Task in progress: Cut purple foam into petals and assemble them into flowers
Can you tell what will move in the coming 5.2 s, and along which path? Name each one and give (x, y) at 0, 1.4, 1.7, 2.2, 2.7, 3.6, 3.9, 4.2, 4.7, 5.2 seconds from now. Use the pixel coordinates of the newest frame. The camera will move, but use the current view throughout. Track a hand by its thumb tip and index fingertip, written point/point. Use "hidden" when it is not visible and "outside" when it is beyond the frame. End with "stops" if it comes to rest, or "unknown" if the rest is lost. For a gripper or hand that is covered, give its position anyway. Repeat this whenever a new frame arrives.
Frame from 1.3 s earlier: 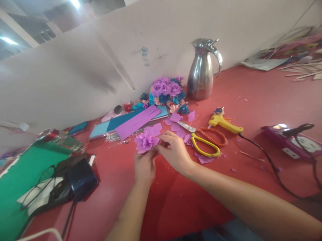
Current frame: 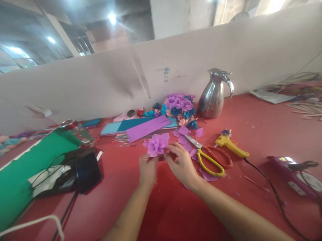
purple foam flower: (156, 145) (161, 142) (161, 143) (160, 144) (159, 151) (159, 152) (160, 144) (157, 143) stops
left hand: (163, 153)/(164, 151) (167, 152)/(168, 151) (166, 152)/(167, 150) (162, 152)/(162, 148) (158, 156)/(158, 157) (160, 154)/(158, 157) (162, 151)/(159, 151) (162, 152)/(158, 152) (160, 149)/(157, 152) (158, 150)/(154, 149)
right hand: (167, 154)/(161, 153) (165, 151)/(166, 151) (164, 151)/(165, 151) (165, 151)/(167, 152) (167, 155)/(164, 159) (168, 154)/(165, 160) (166, 152)/(164, 153) (164, 153)/(163, 151) (165, 155)/(162, 151) (227, 140)/(227, 134)

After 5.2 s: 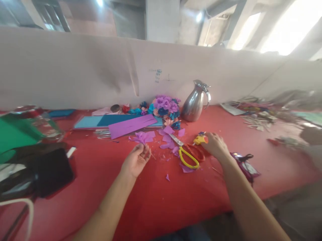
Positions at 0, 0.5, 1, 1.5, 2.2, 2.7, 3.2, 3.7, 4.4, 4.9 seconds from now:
yellow hot glue gun: (202, 140) (203, 138) (170, 153) (168, 152) (168, 152) (168, 152) (174, 148) (197, 144) (201, 145) (201, 145)
left hand: (144, 147)/(141, 146) (143, 147)/(140, 147) (144, 148)/(141, 148) (146, 149)/(142, 149) (146, 148)/(142, 149) (147, 148)/(141, 148) (145, 147)/(141, 148) (146, 148)/(142, 148) (150, 147)/(145, 148) (152, 147)/(146, 148)
right hand: (203, 140)/(203, 136) (206, 144)/(205, 139) (162, 161)/(165, 162) (159, 158)/(163, 159) (160, 159)/(165, 162) (160, 159)/(169, 165) (168, 153)/(171, 156) (196, 143)/(195, 141) (153, 146)/(153, 147) (153, 146)/(153, 148)

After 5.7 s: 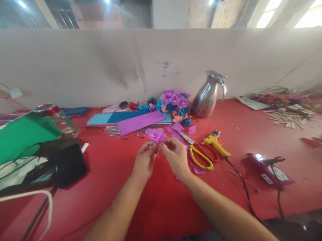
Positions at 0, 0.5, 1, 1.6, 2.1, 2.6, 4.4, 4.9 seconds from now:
purple foam flower: (156, 136) (156, 136) (156, 137) (147, 138) (152, 134) stops
yellow hot glue gun: (215, 143) (215, 143) (215, 143) (215, 143) (215, 143) (215, 143) (179, 141) (177, 144)
right hand: (162, 145)/(161, 146) (162, 144)/(161, 149) (163, 145)/(163, 151) (158, 150)/(155, 149) (159, 148)/(156, 151) (157, 149)/(154, 153) (178, 149)/(179, 154) (174, 152)/(179, 157)

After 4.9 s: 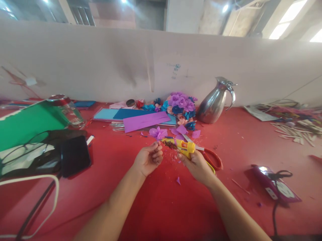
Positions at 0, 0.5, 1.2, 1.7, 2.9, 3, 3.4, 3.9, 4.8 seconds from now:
purple foam flower: (158, 134) (159, 134) (158, 134) (157, 134) (162, 135) (162, 135) (162, 134) (163, 134) (164, 137)
yellow hot glue gun: (183, 146) (183, 147) (186, 145) hidden (227, 152) stops
left hand: (158, 144)/(158, 145) (159, 145)/(158, 145) (158, 144)/(157, 144) (159, 143)/(157, 144) (164, 145)/(161, 147) (165, 145)/(160, 146) (163, 145)/(159, 147) (165, 146)/(161, 147) (166, 146)/(163, 146)

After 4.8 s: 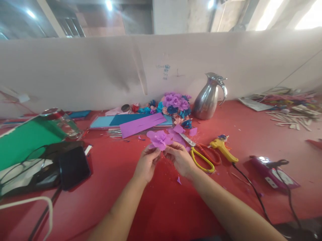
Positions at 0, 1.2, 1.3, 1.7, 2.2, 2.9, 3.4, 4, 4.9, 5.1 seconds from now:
left hand: (162, 149)/(159, 148) (161, 150)/(161, 146) (162, 151)/(161, 146) (166, 154)/(164, 147) (165, 154)/(164, 149) (165, 152)/(165, 149) (165, 152)/(166, 148) (158, 153)/(157, 145) (156, 151)/(161, 149) (154, 150)/(161, 150)
right hand: (164, 147)/(165, 149) (166, 150)/(163, 148) (167, 152)/(163, 152) (169, 153)/(166, 156) (169, 153)/(162, 154) (166, 154)/(160, 155) (165, 153)/(160, 152) (165, 151)/(161, 151) (162, 152)/(157, 151) (161, 151)/(157, 152)

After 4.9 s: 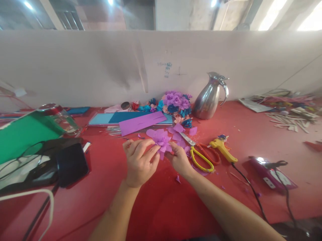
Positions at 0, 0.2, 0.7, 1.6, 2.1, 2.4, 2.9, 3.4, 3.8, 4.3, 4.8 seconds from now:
purple foam flower: (162, 141) (161, 141) (161, 144) (161, 144) (161, 143) (158, 147) (160, 141) stops
left hand: (156, 150)/(161, 147) (154, 149)/(161, 148) (147, 144)/(153, 142) (151, 149)/(154, 149) (155, 144)/(154, 137) (150, 141)/(152, 140) (161, 150)/(161, 146) (163, 148)/(161, 143) (160, 148)/(160, 145) (162, 147)/(161, 143) (164, 148)/(163, 144)
right hand: (162, 150)/(157, 150) (161, 150)/(157, 151) (161, 151)/(155, 149) (162, 151)/(157, 151) (167, 153)/(159, 152) (167, 154)/(162, 157) (163, 150)/(161, 154) (166, 150)/(163, 148) (168, 145)/(168, 147) (170, 141)/(168, 149) (168, 143)/(167, 149)

